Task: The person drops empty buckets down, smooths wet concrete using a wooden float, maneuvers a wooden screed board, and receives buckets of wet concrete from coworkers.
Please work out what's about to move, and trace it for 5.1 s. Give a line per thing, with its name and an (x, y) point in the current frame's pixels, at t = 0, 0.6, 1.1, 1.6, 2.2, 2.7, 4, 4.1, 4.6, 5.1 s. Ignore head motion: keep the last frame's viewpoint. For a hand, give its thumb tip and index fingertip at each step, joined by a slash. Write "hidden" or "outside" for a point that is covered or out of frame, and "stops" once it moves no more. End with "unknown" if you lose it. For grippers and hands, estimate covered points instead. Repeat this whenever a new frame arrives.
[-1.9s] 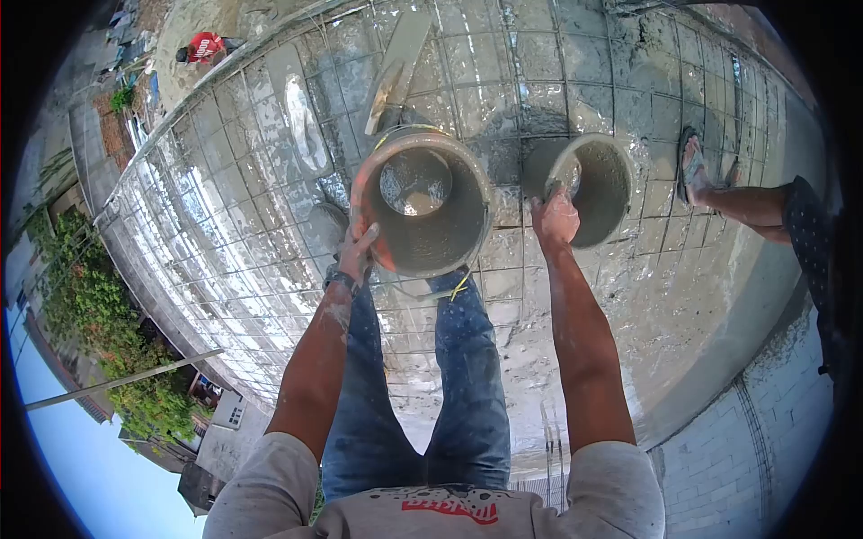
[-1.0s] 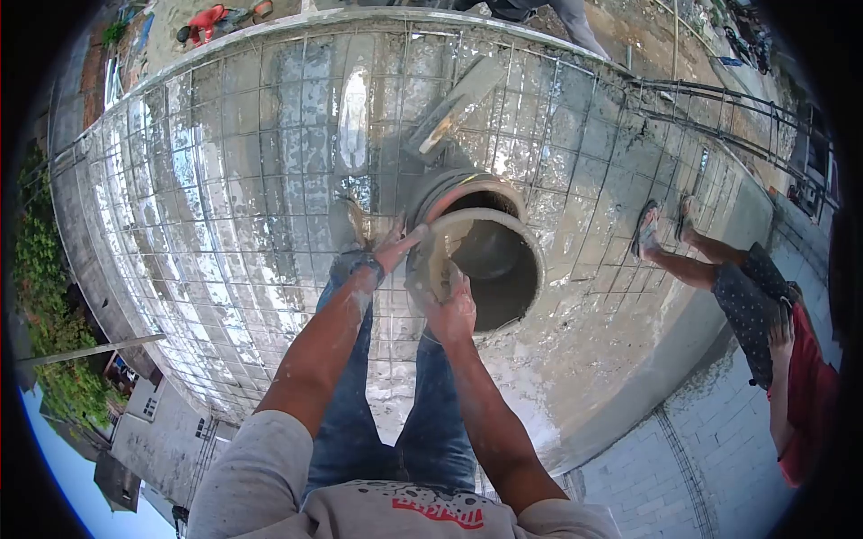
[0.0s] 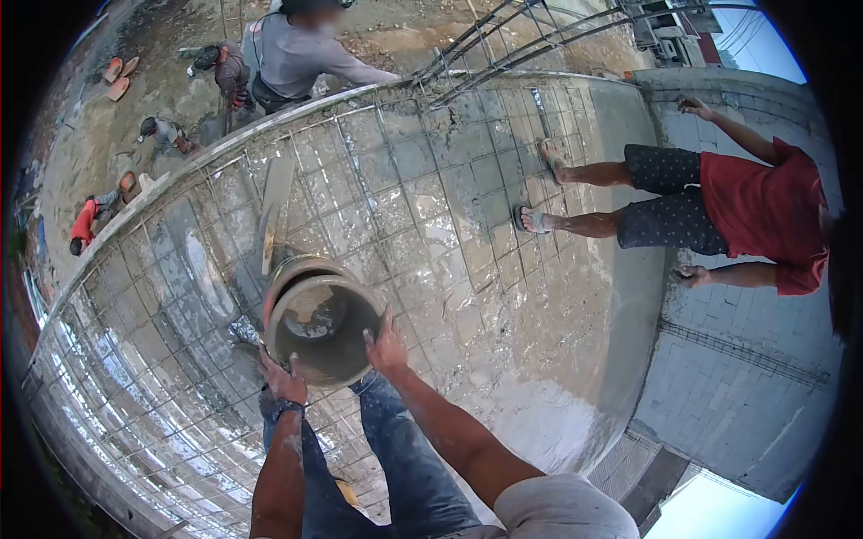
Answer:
stack of orange cement-coated buckets: (310, 286) (318, 309) (339, 310) (300, 337) (163, 491) hidden hidden hidden hidden (152, 92)
gray cement-coated bucket: (325, 329) (327, 321) (343, 309) (339, 320) (156, 464) hidden hidden hidden hidden hidden
left hand: (293, 358)/(260, 347) (257, 341)/(273, 331) (278, 337)/(295, 332) (293, 369)/(292, 360) (175, 504)/(185, 484) unknown
right hand: (368, 337)/(396, 306) (365, 330)/(387, 293) (311, 367)/(319, 329) (310, 354)/(329, 328) (176, 511)/(161, 473) unknown

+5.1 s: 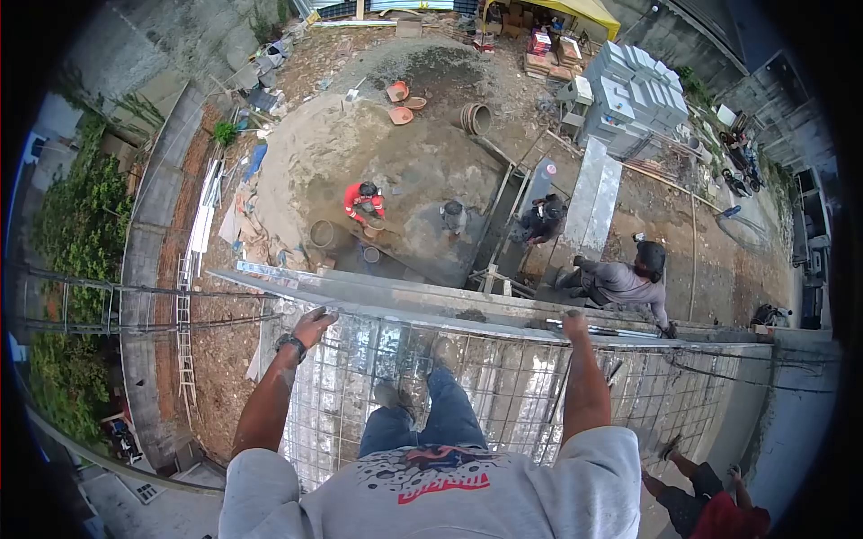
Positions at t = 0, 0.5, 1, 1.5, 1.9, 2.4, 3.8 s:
left hand: (336, 317)/(323, 308) (313, 415)/(307, 412) (268, 399)/(267, 396) (278, 428)/(276, 420) (290, 440)/(290, 429) (270, 438)/(273, 427) (224, 445)/(224, 426)
right hand: (559, 313)/(564, 314) (497, 399)/(500, 399) (412, 434)/(419, 433) (415, 464)/(421, 461) (398, 531)/(398, 532) (361, 531)/(361, 532) outside

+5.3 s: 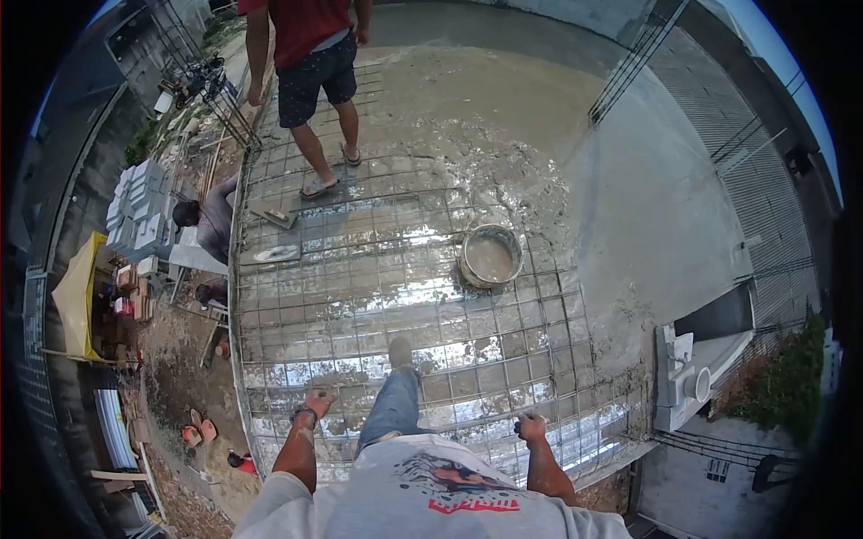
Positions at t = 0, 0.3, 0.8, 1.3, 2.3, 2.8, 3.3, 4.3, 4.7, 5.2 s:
left hand: (335, 398)/(322, 394) (380, 292)/(368, 288) (478, 242)/(465, 241) (486, 265)/(478, 265) (489, 234)/(492, 246) (520, 224)/(507, 234) (498, 210)/(512, 218) (403, 232)/(402, 240) (283, 335)/(279, 345) (307, 324)/(310, 337)
right hand: (518, 413)/(517, 416) (539, 368)/(538, 373) (527, 277)/(526, 281) (487, 272)/(488, 275) (509, 227)/(501, 226) (488, 239)/(489, 244) (500, 215)/(494, 221) (516, 225)/(522, 232) (363, 229)/(367, 232) (276, 218)/(282, 213)

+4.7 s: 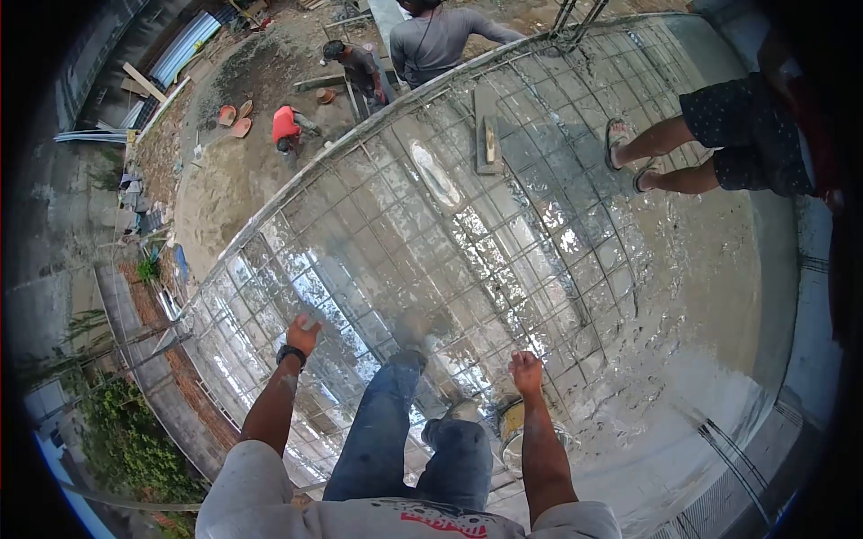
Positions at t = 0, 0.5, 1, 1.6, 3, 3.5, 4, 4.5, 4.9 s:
wooden hand float: (487, 133) (487, 133) (503, 153) (605, 443) (749, 355) (788, 268) (810, 189) (799, 168) (797, 170)
left hand: (322, 325)/(308, 316) (357, 339)/(346, 341) (374, 326)/(366, 331) (360, 240)/(353, 239) (777, 232)/(768, 220) (799, 201)/(792, 182) (774, 173)/(767, 168) (785, 122)/(780, 119) (777, 96)/(774, 94)
right hand: (517, 357)/(515, 361) (484, 167)/(496, 168) (515, 163)/(523, 159) (615, 457)/(606, 465) (767, 362)/(759, 364) (802, 270)/(797, 271) (821, 193)/(818, 196) (809, 165)/(808, 173) (806, 167)/(804, 171)

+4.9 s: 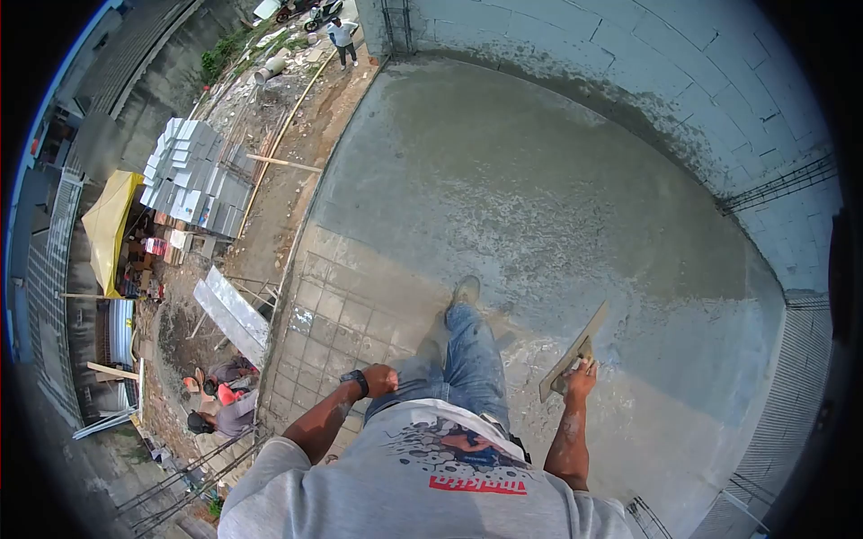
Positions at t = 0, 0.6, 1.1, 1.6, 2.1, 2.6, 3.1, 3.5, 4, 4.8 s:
wooden hand float: (573, 353) (550, 239) (564, 207) (532, 168) (498, 139) (470, 113) (440, 90) (416, 74) (404, 68) (434, 78)
left hand: (395, 386)/(391, 384) (424, 212)/(419, 215) (446, 183)/(442, 181) (443, 153)/(439, 154) (439, 135)/(437, 135) (424, 127)/(424, 130) (428, 130)/(428, 137) (429, 130)/(429, 137) (432, 123)/(434, 131) unknown
right hand: (584, 358)/(588, 355) (559, 242)/(563, 250) (567, 207)/(561, 213) (532, 171)/(528, 175) (499, 142)/(496, 145) (469, 115)/(467, 119) (438, 91)/(437, 94) (416, 75)/(416, 78) (405, 69)/(406, 73) (435, 79)/(436, 83)

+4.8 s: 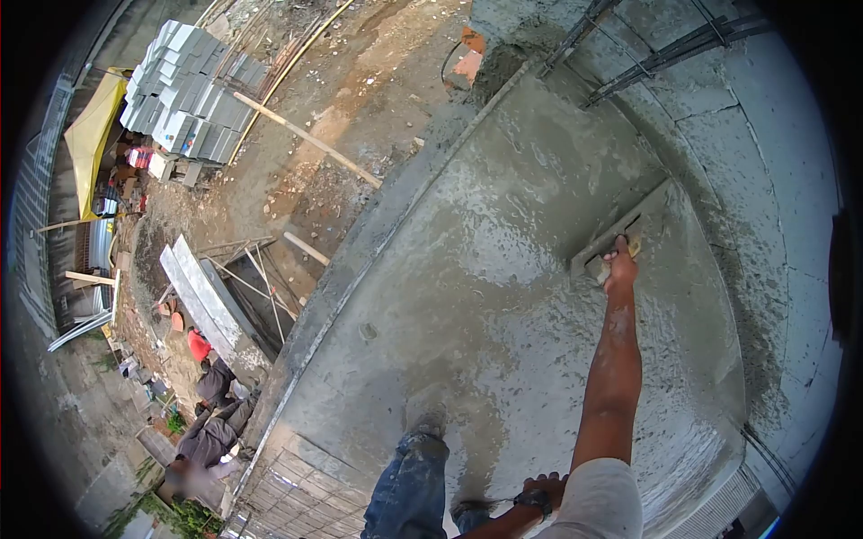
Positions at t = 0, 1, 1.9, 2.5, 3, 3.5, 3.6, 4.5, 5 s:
wooden hand float: (620, 229) (588, 190) (591, 202) (572, 202) (549, 199) (527, 305) (538, 353) (674, 454) (692, 419)
right hand: (621, 237)/(617, 245) (584, 196)/(584, 202) (586, 211)/(588, 214) (572, 221)/(574, 224) (545, 228)/(549, 232) (510, 351)/(515, 347) (524, 379)/(531, 372) (682, 459)/(674, 455) (696, 431)/(693, 424)

